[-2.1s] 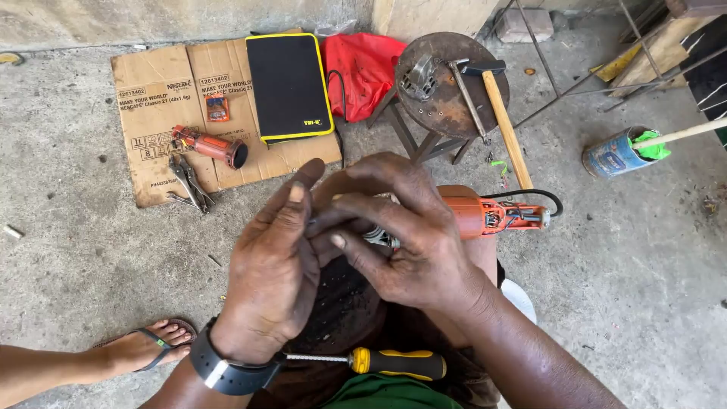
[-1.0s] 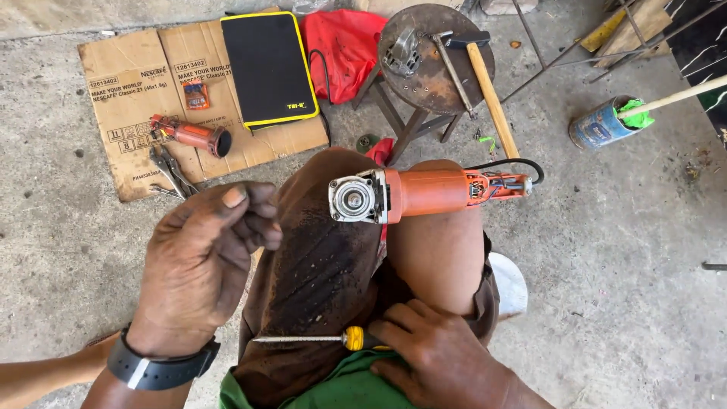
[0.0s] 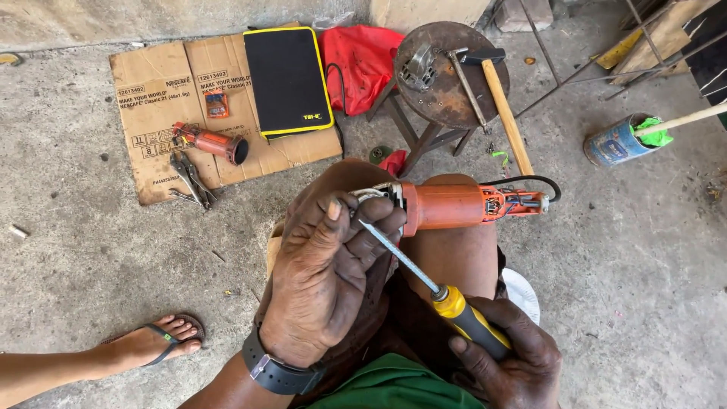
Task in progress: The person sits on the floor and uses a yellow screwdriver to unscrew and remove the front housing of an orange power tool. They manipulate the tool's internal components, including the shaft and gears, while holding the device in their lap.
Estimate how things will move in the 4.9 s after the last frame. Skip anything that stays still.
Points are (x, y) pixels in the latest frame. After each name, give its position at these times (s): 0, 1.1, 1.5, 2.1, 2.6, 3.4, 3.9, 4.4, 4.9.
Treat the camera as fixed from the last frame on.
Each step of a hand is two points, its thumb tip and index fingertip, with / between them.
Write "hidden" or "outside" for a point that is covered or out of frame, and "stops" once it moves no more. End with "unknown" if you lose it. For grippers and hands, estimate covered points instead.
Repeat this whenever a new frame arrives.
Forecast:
yellow and black screwdriver: (450, 303) (485, 281) (532, 216) (558, 198) (513, 178) (497, 169) (497, 170) (495, 172) (490, 172)
small metal screw: hidden (368, 209) (374, 173) hidden hidden hidden hidden hidden hidden
left hand: (337, 209)/(360, 203) (357, 206)/(367, 198) (365, 167)/(370, 151) (378, 192)/(383, 185) (379, 182)/(381, 177) (380, 173)/(389, 177) (375, 180)/(378, 179) (375, 182)/(381, 184) (381, 196)/(379, 191)
right hand: (453, 340)/(464, 309) (514, 333)/(532, 277) (641, 248)/(634, 223) (663, 217)/(651, 204) (571, 204)/(571, 202) (546, 201)/(542, 193) (542, 201)/(538, 197) (540, 198)/(536, 193) (535, 199)/(531, 198)

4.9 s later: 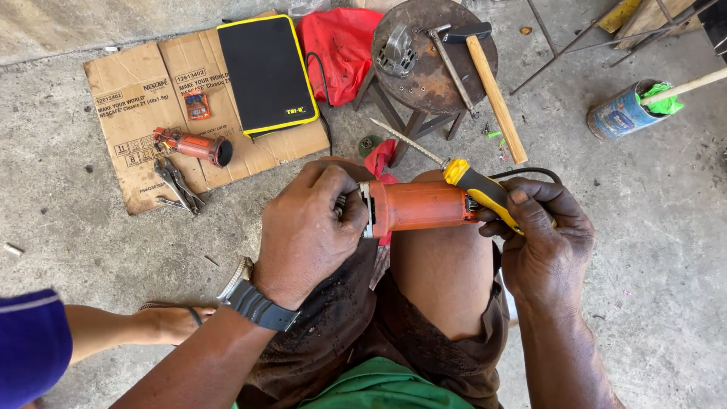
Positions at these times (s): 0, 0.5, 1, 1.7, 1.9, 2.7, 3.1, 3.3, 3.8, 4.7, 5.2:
yellow and black screwdriver: (458, 173) (458, 170) (496, 184) (404, 178) (382, 177) (378, 171) (382, 169) (378, 165) (512, 119) (499, 145) (607, 175)
orange angle grinder: (420, 206) (419, 200) (416, 202) (386, 217) (387, 218) (399, 218) (403, 216) (405, 215) (416, 198) stops
left hand: (349, 201)/(346, 197) (358, 194)/(352, 183) (356, 197)/(345, 195) (353, 193)/(345, 189) (349, 193)/(343, 190) (355, 208)/(345, 189) (359, 202)/(347, 191) stops
right hand: (515, 195)/(512, 193) (516, 193)/(514, 193) (578, 205)/(603, 188) (374, 186)/(375, 185) (367, 187)/(369, 184) (369, 184)/(361, 180) (362, 181)/(363, 181) (364, 181)/(353, 176) (440, 54)/(455, 59) (578, 39)/(538, 42) (704, 123)/(680, 137)

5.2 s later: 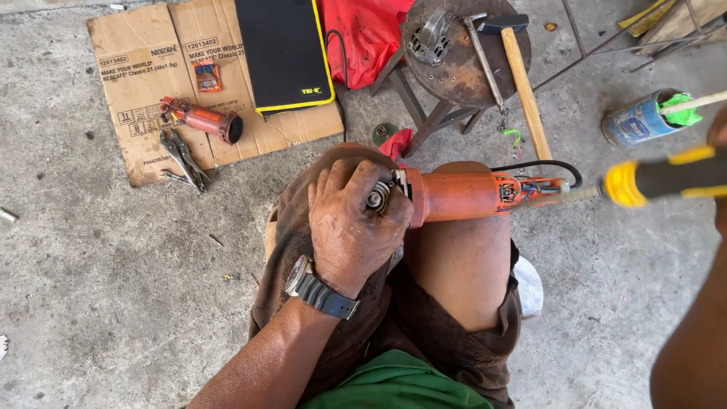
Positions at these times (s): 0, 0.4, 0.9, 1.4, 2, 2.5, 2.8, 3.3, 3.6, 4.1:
yellow and black screwdriver: (630, 183) (577, 244) (551, 174) (500, 152) (488, 156) (479, 158) (457, 154) (462, 158) (466, 157) (454, 148)
right hand: outside/(713, 151) (721, 207)/(690, 216) (696, 159)/(662, 127) (582, 85)/(567, 122) (548, 113)/(554, 119) (542, 130)/(584, 65) (497, 178)/outside (513, 174)/(540, 59) (519, 135)/(589, 31) (545, 169)/(464, 93)

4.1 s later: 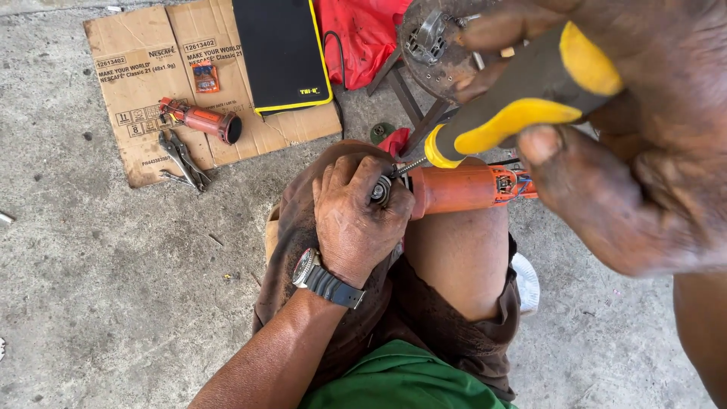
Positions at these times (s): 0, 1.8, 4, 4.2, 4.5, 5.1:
yellow and black screwdriver: (459, 139) hidden (464, 159) (493, 172) (546, 193) (624, 226)
left hand: (397, 189)/(391, 172) (395, 188)/(392, 172) (399, 189)/(390, 174) (398, 192)/(391, 176) (400, 193)/(391, 176) (405, 202)/(395, 180)

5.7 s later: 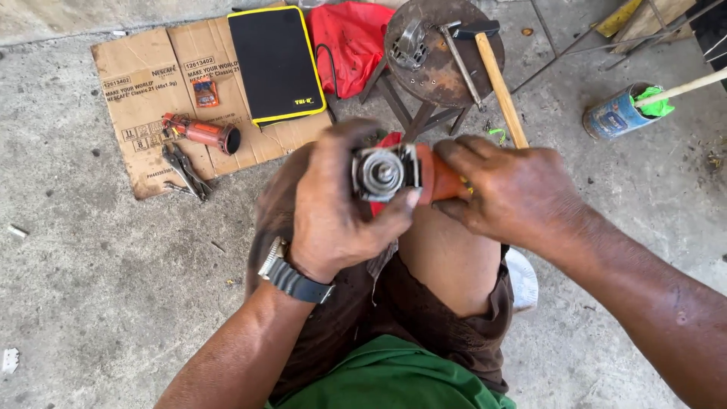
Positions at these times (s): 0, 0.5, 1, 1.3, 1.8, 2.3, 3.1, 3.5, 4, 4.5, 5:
yellow and black screwdriver: (466, 187) (465, 175) (528, 70) (490, 88) (466, 63) (487, 76) (473, 92) (479, 94) (479, 98) (508, 108) (512, 123)
orange angle grinder: (437, 178) (401, 82) (351, 125) (347, 120) (337, 124) (334, 127) (335, 130) (335, 129) (334, 131) (344, 130) (351, 131)
left hand: (397, 193)/(367, 131) (338, 43)/(371, 13) (294, 46)/(341, 47) (300, 47)/(336, 47) (295, 42)/(323, 55) (293, 48)/(319, 55) (306, 51)/(337, 63) (309, 52)/(338, 64) (318, 54)/(341, 68) (323, 52)/(351, 61) (288, 76)/(330, 67)
right hand: (432, 209)/(444, 145) (393, 125)/(428, 77) (572, 34)/(568, 29) (569, 29)/(554, 57) (519, 71)/(506, 86) (517, 97)/(515, 58) (513, 98)/(500, 78) (519, 100)/(504, 76) (530, 101)/(498, 80) (549, 120)/(539, 92) (536, 145)/(540, 125)

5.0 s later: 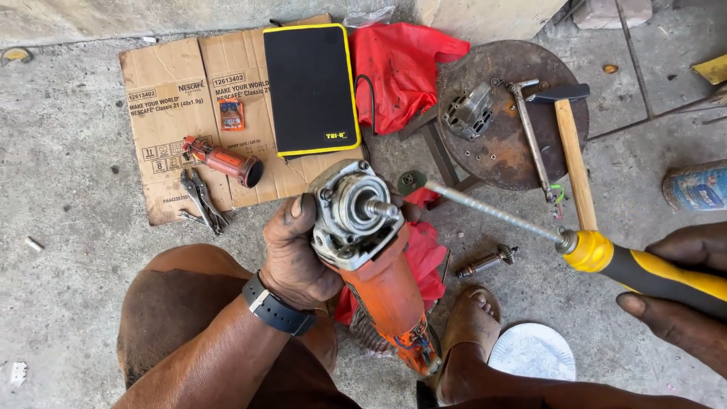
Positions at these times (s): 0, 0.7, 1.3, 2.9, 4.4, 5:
yellow and black screwdriver: (591, 252) (554, 244) (559, 249) hidden outside (611, 408)
orange angle grinder: (379, 278) (372, 278) (374, 280) (384, 385) (419, 397) (418, 400)
left hand: (304, 203)/(363, 177) (323, 179)/(366, 172) (335, 183)/(376, 182) (405, 262)/(431, 266) (471, 290)/(468, 287) (472, 292)/(468, 292)
right hand: (623, 297)/(632, 266) (613, 288)/(621, 235) (621, 288)/(626, 231) unknown

